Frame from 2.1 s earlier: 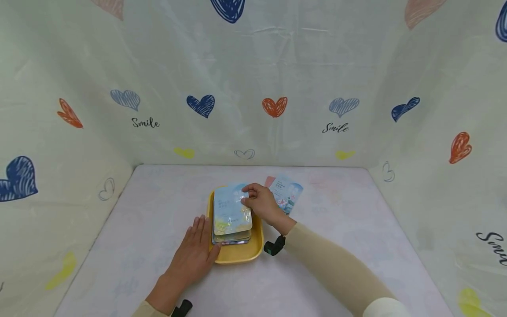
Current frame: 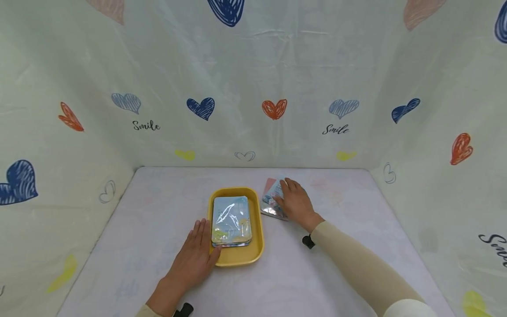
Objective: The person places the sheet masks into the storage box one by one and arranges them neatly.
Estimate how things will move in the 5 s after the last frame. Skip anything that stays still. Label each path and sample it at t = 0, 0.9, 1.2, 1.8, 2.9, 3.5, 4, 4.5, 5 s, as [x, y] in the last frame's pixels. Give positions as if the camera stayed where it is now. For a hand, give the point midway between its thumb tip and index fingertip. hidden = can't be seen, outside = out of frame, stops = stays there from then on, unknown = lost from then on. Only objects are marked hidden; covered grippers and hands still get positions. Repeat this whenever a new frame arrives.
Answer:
blue floral sheet mask packet: [280, 197] [294, 205] [300, 212] [305, 214] [304, 213] [307, 208] [309, 207] [307, 205] [293, 203]
right hand: [276, 191] [293, 214] [301, 222] [309, 208] [308, 209] [311, 196] [316, 201] [316, 197] [302, 194]

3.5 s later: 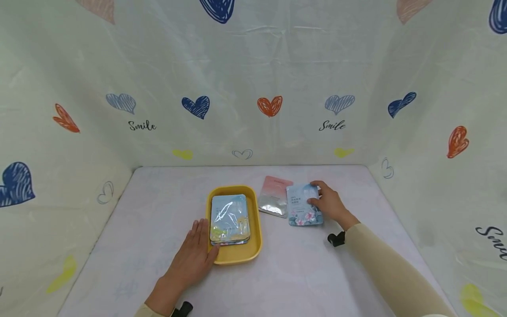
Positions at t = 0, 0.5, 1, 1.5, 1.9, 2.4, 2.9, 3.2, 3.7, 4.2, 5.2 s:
blue floral sheet mask packet: [304, 205] [306, 204] [305, 202] [290, 200] [275, 202] [256, 205] [237, 210] [230, 213] [228, 215] stops
right hand: [309, 193] [314, 198] [314, 193] [300, 191] [283, 192] [264, 195] [244, 199] [236, 201] [232, 204] [234, 204] [261, 186]

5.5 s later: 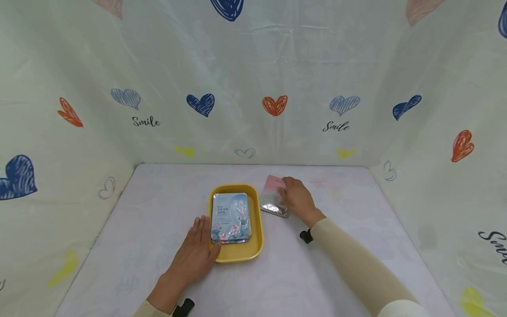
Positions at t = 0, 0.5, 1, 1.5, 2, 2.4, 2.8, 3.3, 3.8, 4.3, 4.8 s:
pink and silver sheet mask packet: [276, 196] [277, 195] [295, 204] [301, 213] [304, 213] [303, 213] [303, 211] [303, 206] [302, 200] [296, 203] [295, 203]
right hand: [279, 186] [275, 201] [295, 211] [302, 218] [305, 205] [303, 209] [303, 208] [304, 198] [305, 186] [304, 189] [306, 193]

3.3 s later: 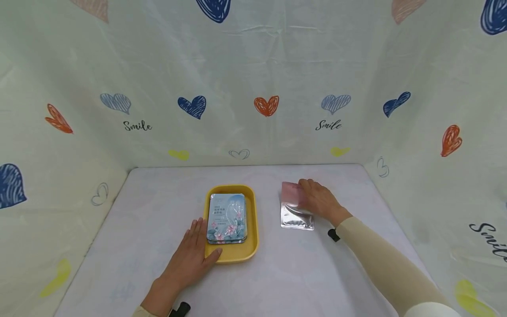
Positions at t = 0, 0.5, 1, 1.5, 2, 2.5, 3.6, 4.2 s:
pink and silver sheet mask packet: [297, 205] [295, 200] [290, 202] [290, 203] [288, 198] [275, 190] [232, 212] [226, 216]
right hand: [299, 197] [300, 185] [299, 188] [301, 192] [299, 186] [285, 178] [236, 197] [232, 200]

